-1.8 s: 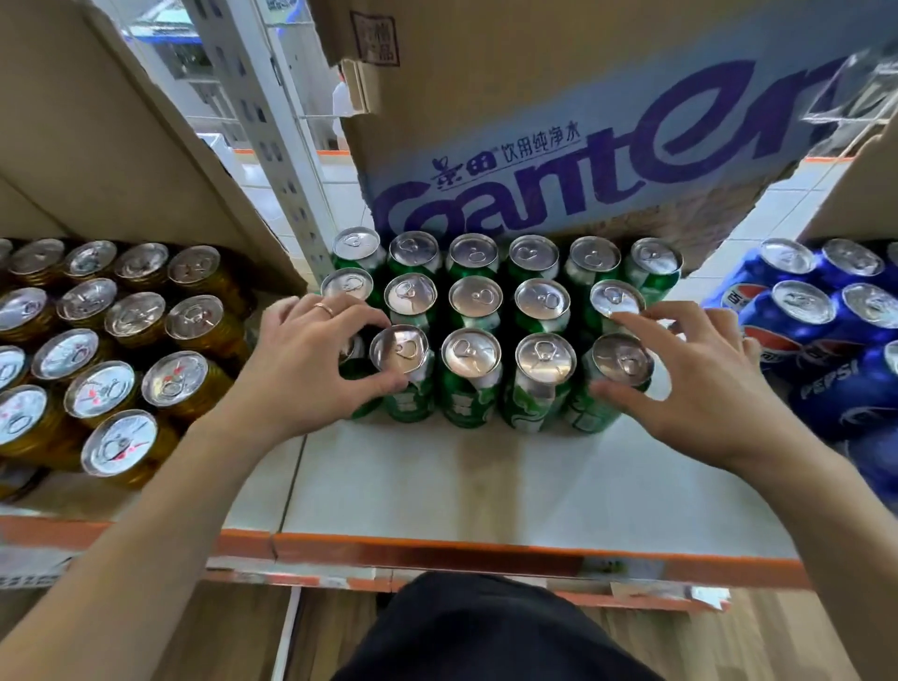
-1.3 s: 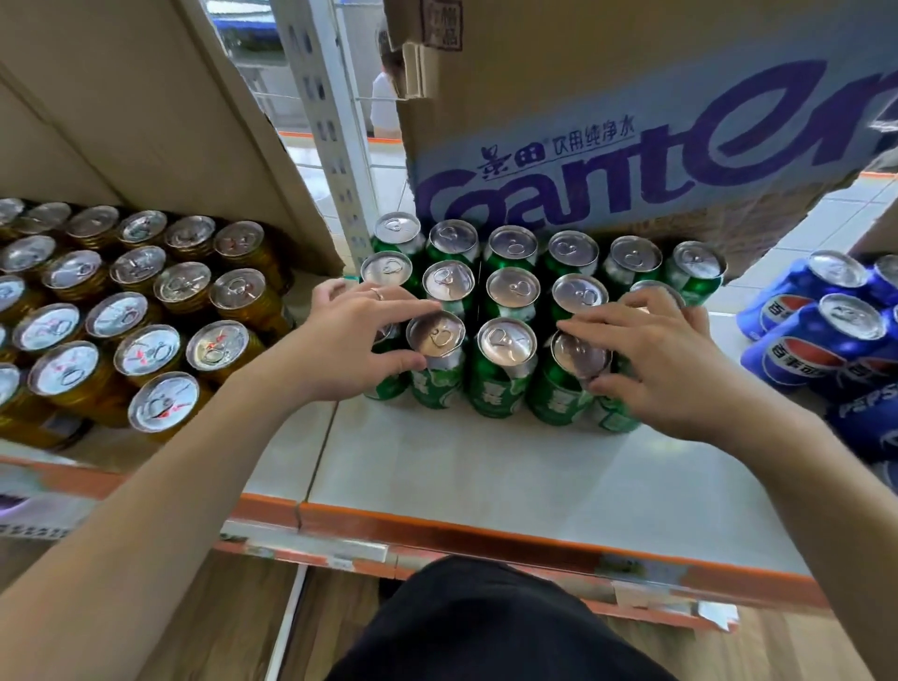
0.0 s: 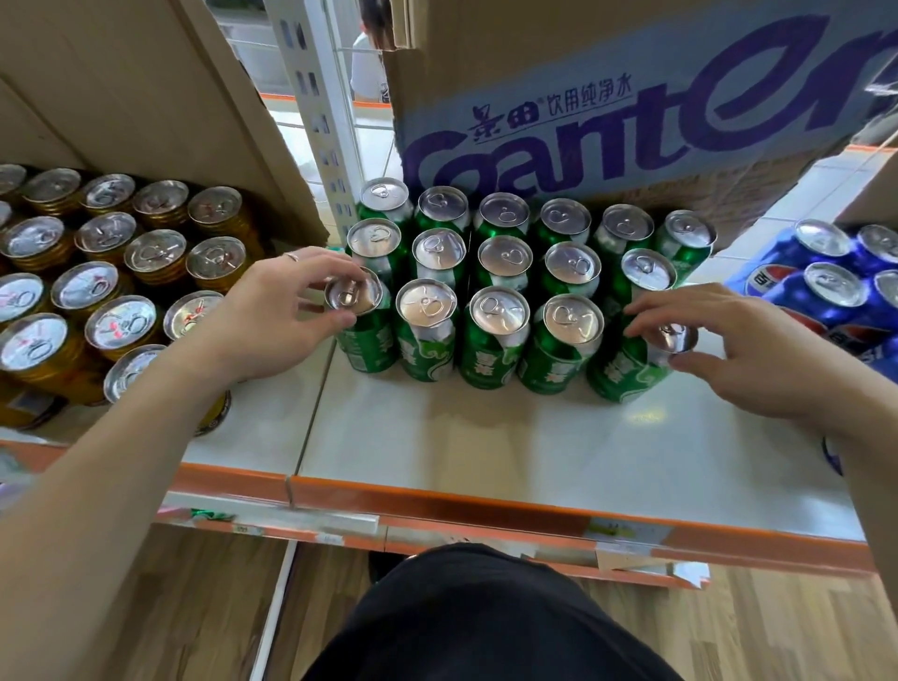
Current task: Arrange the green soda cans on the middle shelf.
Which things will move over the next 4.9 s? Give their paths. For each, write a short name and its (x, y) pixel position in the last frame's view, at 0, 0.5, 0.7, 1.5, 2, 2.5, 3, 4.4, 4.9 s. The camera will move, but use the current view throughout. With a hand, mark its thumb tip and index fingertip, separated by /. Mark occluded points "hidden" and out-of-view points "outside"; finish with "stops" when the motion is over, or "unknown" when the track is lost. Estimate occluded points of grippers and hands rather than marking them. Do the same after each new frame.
left hand: (351, 320)/(369, 276) (359, 318)/(371, 284) (368, 314)/(356, 277) (338, 256)/(389, 265) (336, 241)/(389, 245) (492, 352)/(480, 245) (504, 360)/(498, 250) (516, 378)/(523, 277) (517, 375)/(525, 275)
right hand: (673, 360)/(622, 334) (626, 365)/(624, 298) (635, 361)/(628, 301) (677, 284)/(631, 276) (681, 276)/(632, 272) (665, 278)/(678, 227) (576, 366)/(601, 265) (680, 254)/(682, 213) (691, 255)/(685, 213)

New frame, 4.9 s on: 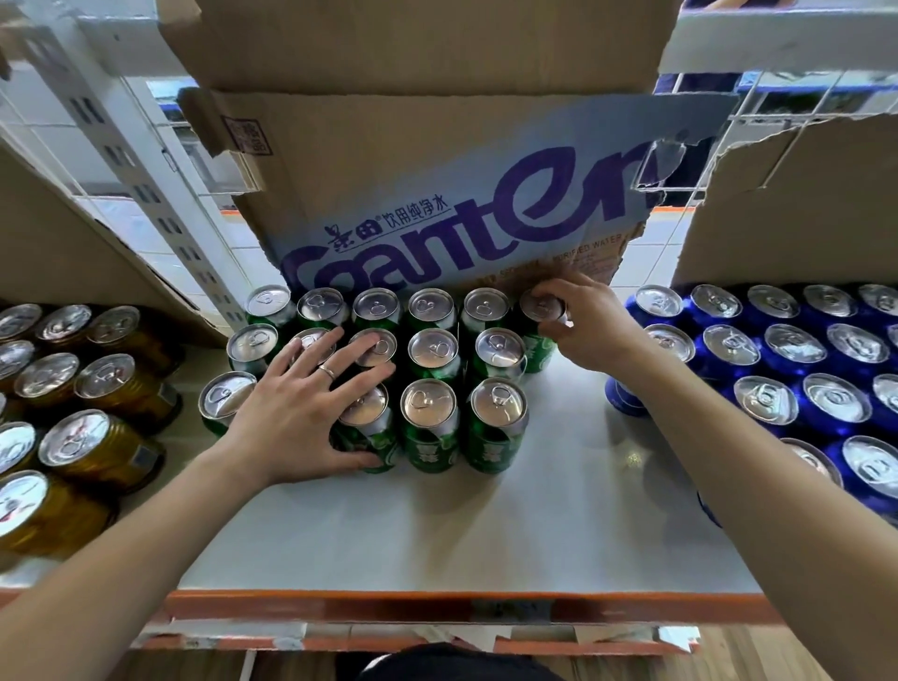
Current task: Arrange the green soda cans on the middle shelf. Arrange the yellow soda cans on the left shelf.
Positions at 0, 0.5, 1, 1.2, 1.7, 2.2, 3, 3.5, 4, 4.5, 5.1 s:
green soda can: (229, 406) (229, 406) (247, 418) (245, 417) (242, 416) (245, 417) (249, 418) (249, 418) (249, 418) (249, 418) hidden
left hand: (382, 461)/(388, 363) (244, 354)/(234, 320) (219, 356)/(269, 356) (224, 360)/(270, 362) (226, 375)/(232, 339) (285, 395)/(295, 359) outside/(2, 497) outside outside outside outside
right hand: (546, 327)/(537, 290) (549, 348)/(560, 313) (526, 325)/(536, 324) (534, 332)/(549, 321) (497, 368)/(513, 342) (410, 407)/(455, 350) (108, 569)/(169, 451) outside outside outside outside

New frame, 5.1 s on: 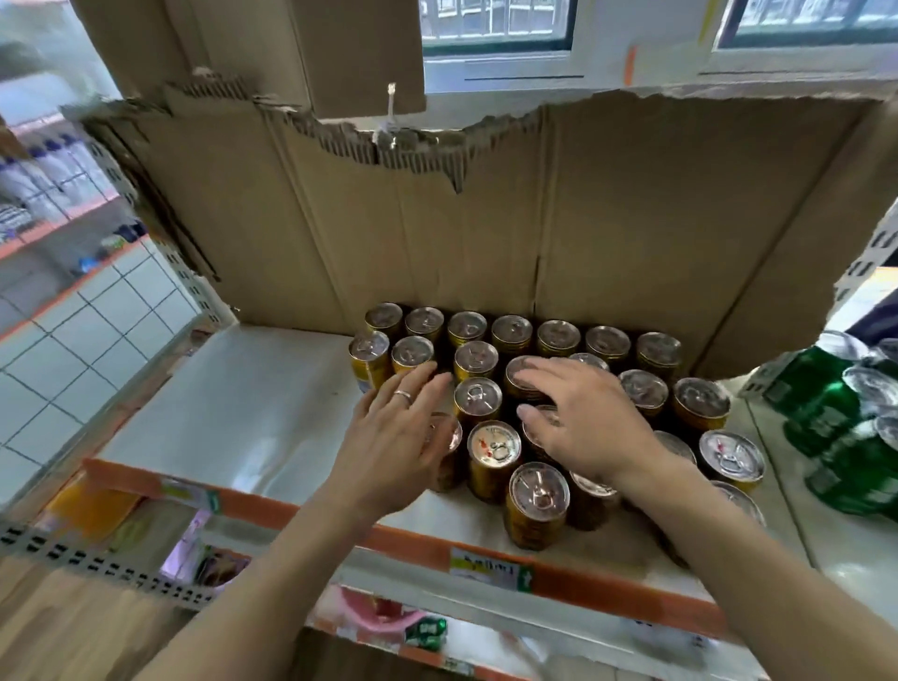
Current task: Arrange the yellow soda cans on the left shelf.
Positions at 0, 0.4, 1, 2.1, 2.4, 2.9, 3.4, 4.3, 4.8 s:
yellow soda can: (697, 407) (697, 407) (697, 407) (697, 407) hidden hidden hidden hidden (680, 399)
yellow soda can: (476, 364) (476, 364) (471, 361) (456, 369) stops
yellow soda can: (525, 379) (527, 381) (524, 377) (501, 370) (511, 376) (503, 371) stops
yellow soda can: (586, 368) (586, 368) (586, 368) (586, 368) (586, 368) (586, 383) (569, 382) (556, 377) (557, 379)
yellow soda can: (641, 395) (641, 395) (641, 395) (641, 395) (638, 394) (639, 396) (633, 392) (618, 381) (615, 385)
left hand: (451, 413)/(447, 373) (456, 371)/(470, 345) (466, 382)/(493, 355) (460, 376)/(465, 365) (537, 376)/(549, 339) (578, 392)/(602, 368) (577, 391)/(575, 359) (567, 384)/(560, 364) (567, 384)/(562, 365)
right hand: (518, 406)/(512, 367) (525, 393)/(529, 360) (508, 396)/(521, 345) (526, 380)/(523, 346) (624, 391)/(626, 360) (639, 406)/(650, 364) (628, 393)/(648, 356) (596, 384)/(623, 375) (677, 391)/(683, 351)

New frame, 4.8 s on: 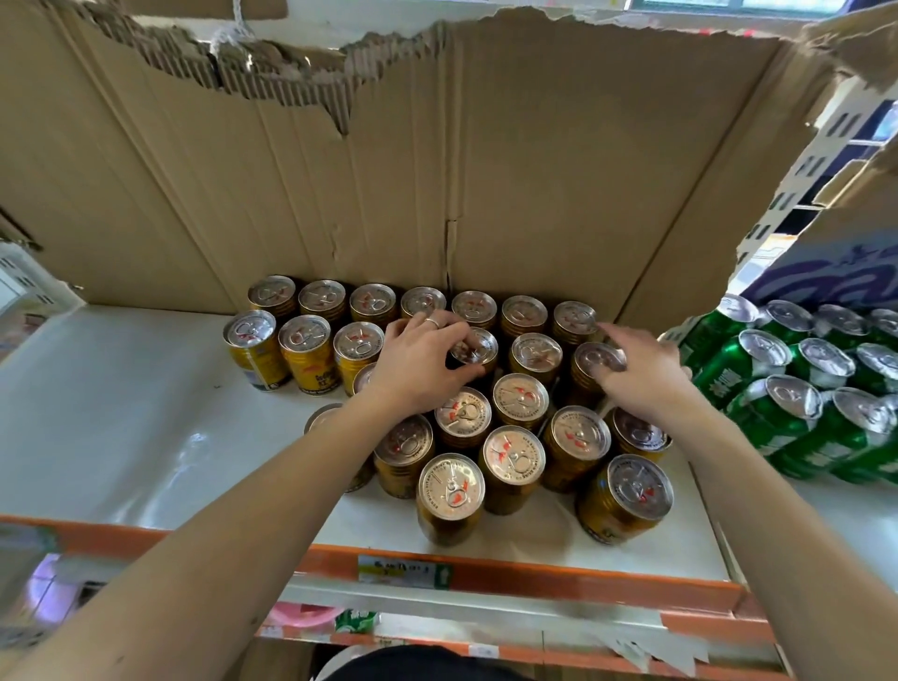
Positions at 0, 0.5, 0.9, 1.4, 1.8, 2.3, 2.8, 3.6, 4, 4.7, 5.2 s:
yellow soda can: (337, 444) (337, 444) (349, 448) (307, 427) (213, 390) (225, 408) (223, 385) (216, 383) stops
yellow soda can: (404, 455) (404, 455) (404, 455) (404, 455) (404, 455) (404, 455) (404, 455) (397, 452) (392, 444) (399, 409) (397, 406)
yellow soda can: (370, 383) (370, 383) (370, 383) (370, 383) (370, 383) (370, 383) (369, 394) (366, 411) (329, 412) (331, 401) (333, 394)
yellow soda can: (575, 445) (575, 445) (574, 444) (564, 387) (316, 349) (263, 401) (275, 387) stops
left hand: (483, 362)/(477, 340) (473, 340)/(463, 328) (376, 438)/(375, 395) (323, 441)/(295, 384) (211, 402)/(201, 347) (219, 427)/(208, 372) (233, 404)/(223, 338) (350, 409)/(406, 373) (322, 434)/(347, 372) (398, 436)/(414, 372) (461, 422)/(483, 361)
right hand: (593, 362)/(598, 320) (574, 372)/(600, 332) (549, 455)/(558, 381) (531, 389)/(549, 330) (288, 357)/(308, 296) (235, 412)/(245, 399) (262, 408)/(284, 389) (373, 457)/(391, 411) (367, 459)/(374, 415) (457, 403)/(468, 374) (511, 431)/(528, 391)

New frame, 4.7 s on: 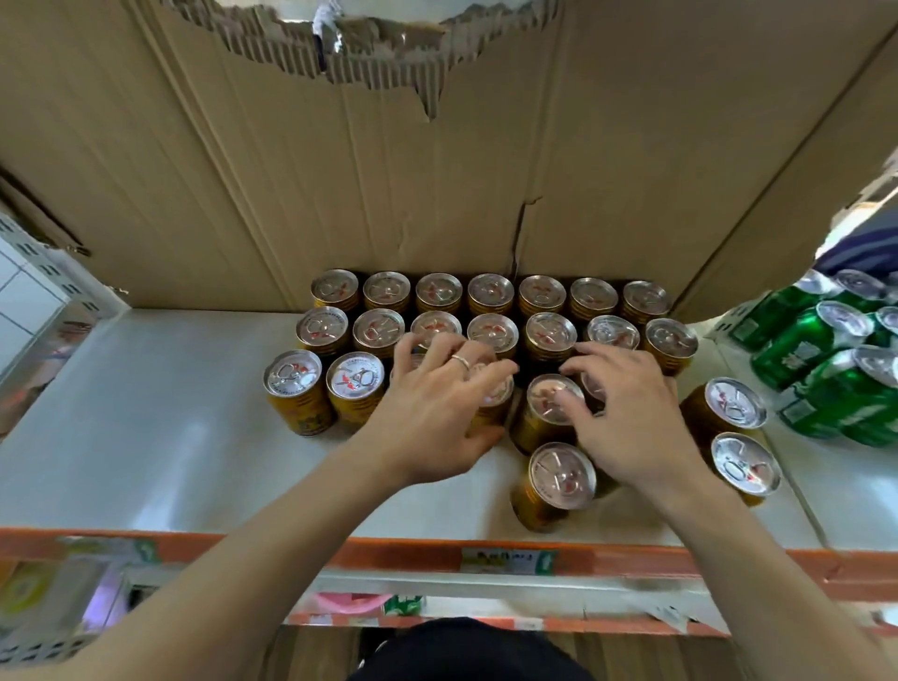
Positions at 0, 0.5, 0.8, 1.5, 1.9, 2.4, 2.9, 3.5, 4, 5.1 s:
yellow soda can: (554, 487) (554, 487) (563, 488) (381, 456) (283, 450) (290, 446) stops
yellow soda can: (612, 450) (609, 452) (619, 453) (483, 466) (348, 453) (356, 447) stops
yellow soda can: (547, 411) (546, 394) stops
yellow soda can: (724, 410) (724, 410) (724, 410) (724, 410) (724, 410) (724, 410) (724, 410) (670, 446) (483, 459) (494, 453)
yellow soda can: (739, 469) (739, 469) (739, 469) (739, 469) (739, 469) (739, 469) (737, 474) (485, 468) (415, 448) (427, 448)
yellow soda can: (668, 347) (668, 347) (668, 347) (668, 347) (668, 347) (668, 347) (668, 347) (668, 347) (668, 347) (688, 418)
left hand: (502, 428)/(509, 362) (554, 409)/(570, 347) (606, 466)/(585, 410) (402, 487)/(388, 405) (300, 477)/(289, 407) (467, 486)/(461, 432) (765, 511)/(767, 457) (513, 506)/(491, 465) (425, 473)/(403, 437) (316, 414)/(302, 367)
right hand: (556, 392)/(560, 361) (611, 417)/(619, 375) (618, 475)/(638, 395) (471, 504)/(487, 410) (331, 476)/(357, 395) (520, 438)/(513, 402) (787, 444)/(767, 406) (658, 481)/(688, 417) (470, 490)/(493, 414) (668, 441)/(704, 381)

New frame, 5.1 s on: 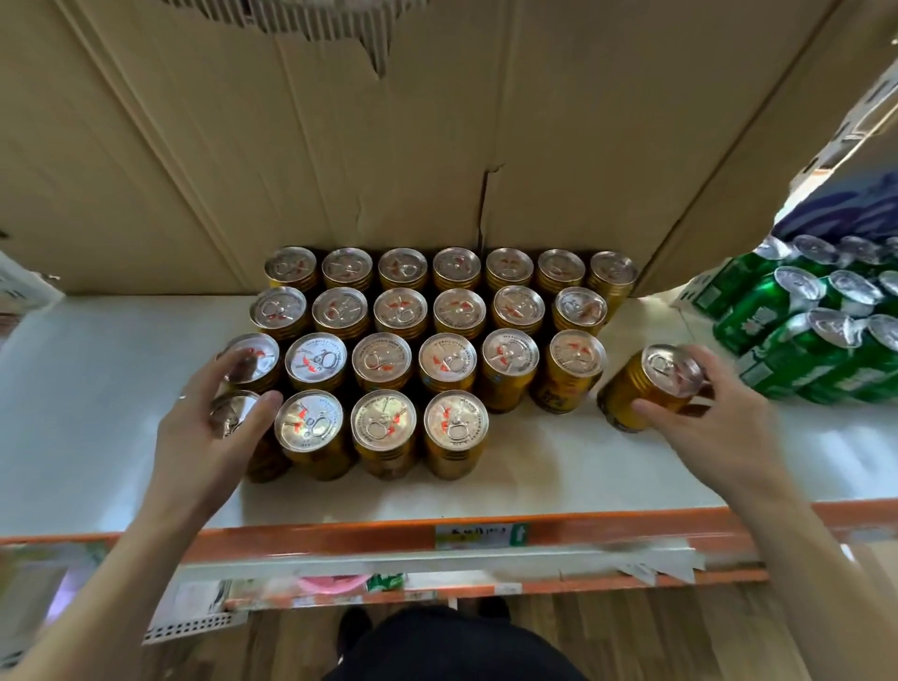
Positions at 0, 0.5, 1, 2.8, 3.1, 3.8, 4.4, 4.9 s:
yellow soda can: (652, 386) (522, 433) (532, 426) stops
yellow soda can: (610, 278) (610, 278) (609, 279) (600, 429) (596, 426) (605, 424) stops
left hand: (272, 402)/(256, 352) (283, 399)/(253, 351) (290, 398)/(259, 350) unknown
right hand: (634, 410)/(668, 350) (504, 470)/(530, 398) (598, 298)/(615, 254) (623, 320)/(592, 304) (603, 311)/(562, 311) (596, 256)/(559, 275) (478, 482)/(505, 376) (472, 467)/(490, 386)

